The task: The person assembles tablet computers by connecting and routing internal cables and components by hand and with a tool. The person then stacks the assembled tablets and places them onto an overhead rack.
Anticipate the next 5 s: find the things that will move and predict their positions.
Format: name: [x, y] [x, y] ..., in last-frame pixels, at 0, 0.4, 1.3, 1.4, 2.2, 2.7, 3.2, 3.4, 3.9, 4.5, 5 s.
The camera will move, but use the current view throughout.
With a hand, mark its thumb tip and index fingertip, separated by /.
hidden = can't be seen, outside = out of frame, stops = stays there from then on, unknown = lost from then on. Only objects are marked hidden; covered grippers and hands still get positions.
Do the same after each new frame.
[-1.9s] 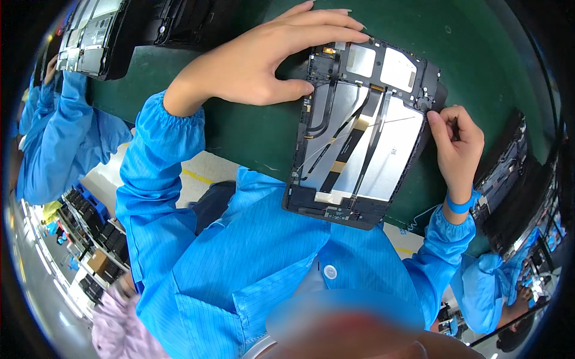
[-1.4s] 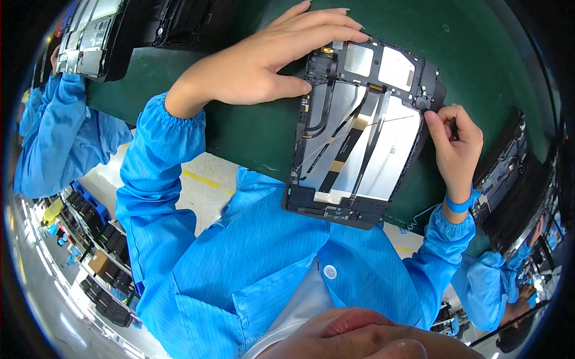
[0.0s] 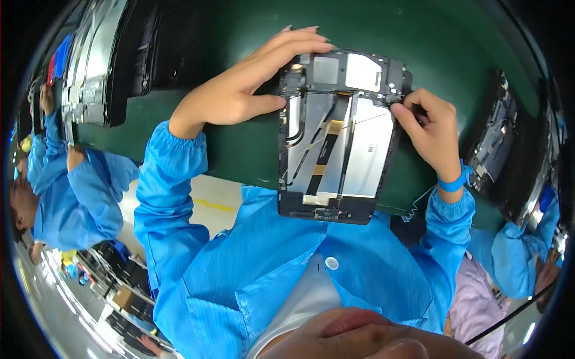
open tablet chassis with flex cables: [338, 140] [337, 139] [338, 137] [339, 137] [359, 151] [361, 144] [337, 136] [339, 138] [336, 139] [335, 132] [335, 131]
left hand: [274, 100]/[327, 48] [282, 97]/[329, 54] [281, 102]/[328, 45] [282, 103]/[328, 48] [327, 97]/[336, 71] [340, 91]/[346, 71] [287, 82]/[315, 43] [296, 88]/[325, 47] [290, 83]/[325, 39] [300, 95]/[292, 76] [289, 94]/[284, 84]
right hand: [392, 108]/[406, 109] [396, 108]/[409, 111] [398, 109]/[412, 113] [399, 109]/[412, 113] [415, 112]/[427, 121] [415, 106]/[427, 115] [399, 116]/[413, 120] [399, 116]/[413, 119] [396, 121]/[410, 122] stops

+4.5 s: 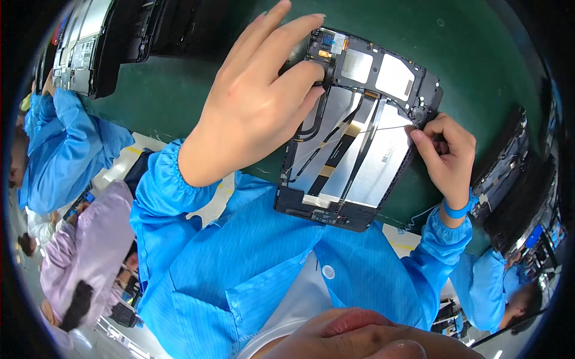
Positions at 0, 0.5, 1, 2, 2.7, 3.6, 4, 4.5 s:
left hand: [322, 88]/[318, 66] [308, 85]/[306, 72] [307, 82]/[302, 74] [305, 85]/[302, 78] [304, 83]/[303, 78] [301, 77]/[298, 50] [321, 116]/[327, 89] [322, 150]/[376, 125]

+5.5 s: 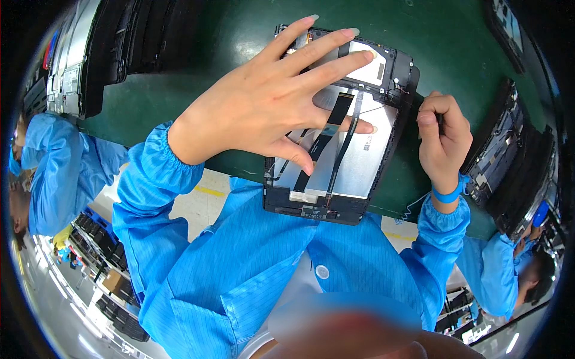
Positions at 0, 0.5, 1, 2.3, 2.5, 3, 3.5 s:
black tweezers: [440, 123] [423, 125] stops
left hand: [304, 126]/[357, 109] [285, 116]/[311, 53] [269, 87]/[304, 19] [271, 87]/[316, 22] [270, 87]/[315, 23] [268, 84]/[313, 21] [271, 74]/[320, 19]
right hand: [407, 109]/[417, 113] [393, 113]/[408, 119] [395, 114]/[411, 120] unknown

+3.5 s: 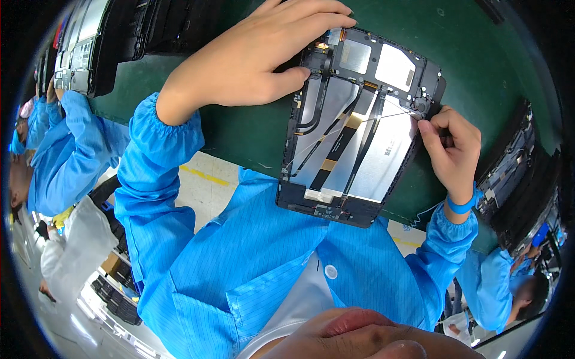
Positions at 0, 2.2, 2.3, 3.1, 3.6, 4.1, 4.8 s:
black tweezers: [446, 137] [443, 132] [444, 132] [448, 128] [451, 131] [458, 132] [452, 129]
left hand: [299, 72]/[354, 21] [321, 135]/[338, 96] [326, 140]/[342, 99] [395, 74]/[425, 50] [426, 116]/[442, 103] [418, 120]/[424, 113] [411, 109]/[440, 105]
right hand: [418, 124]/[432, 131] [416, 122]/[430, 127] [416, 122]/[430, 127] [421, 114]/[434, 121] [423, 115]/[435, 119] [429, 121]/[441, 123] [426, 119]/[439, 123]

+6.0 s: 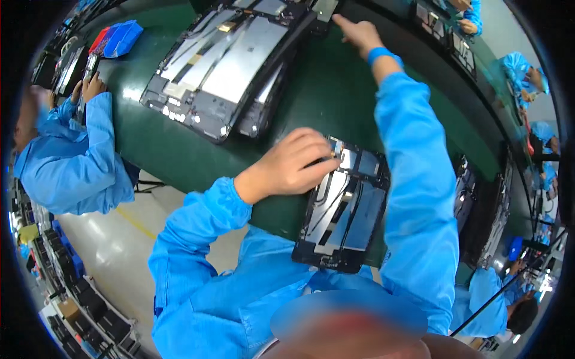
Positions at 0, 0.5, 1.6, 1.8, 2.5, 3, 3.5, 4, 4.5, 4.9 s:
open tablet chassis with flex cables: [323, 11] outside [450, 193] [456, 197] stops
black tweezers: hidden hidden hidden hidden [404, 196] [404, 196] [414, 198] [355, 192] [364, 160] [359, 148]
left hand: [322, 169]/[338, 161] [310, 174]/[320, 167] [310, 176]/[323, 179] [310, 176]/[323, 179] [324, 261]/[344, 251] [316, 204]/[314, 198] [307, 202]/[301, 200] [311, 199]/[310, 191] [290, 207]/[298, 202] [327, 164]/[326, 148]
right hand: [329, 20]/[342, 35] [322, 8]/[320, 9] [456, 218]/[463, 218] [416, 213]/[430, 198] [395, 193]/[400, 179] [386, 183]/[391, 171] [390, 188]/[391, 182] [334, 189]/[332, 183] [342, 158]/[346, 156] [335, 148]/[343, 143]

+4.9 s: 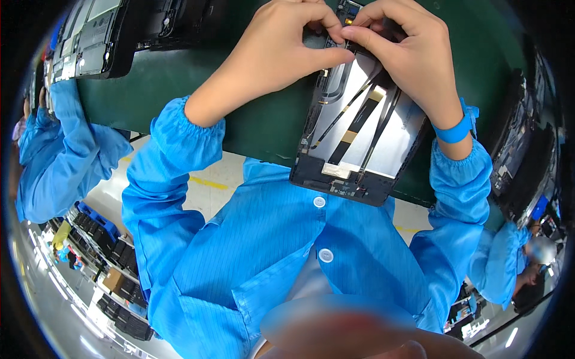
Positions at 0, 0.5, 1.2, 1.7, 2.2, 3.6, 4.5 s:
black tweezers: [392, 31] [408, 22] [433, 139] [393, 158] [352, 159] [354, 147] [359, 142]
left hand: [341, 55]/[336, 31] [363, 44]/[351, 25] [346, 36]/[326, 22] [346, 33]/[331, 19] [349, 29]/[332, 18] [349, 25]/[323, 13] [348, 24]/[322, 15]
right hand: [351, 29]/[364, 23] [369, 21]/[379, 13] [414, 132]/[404, 108] [369, 154]/[365, 140] [341, 181]/[337, 164] [351, 165]/[348, 151] [349, 159]/[348, 145]

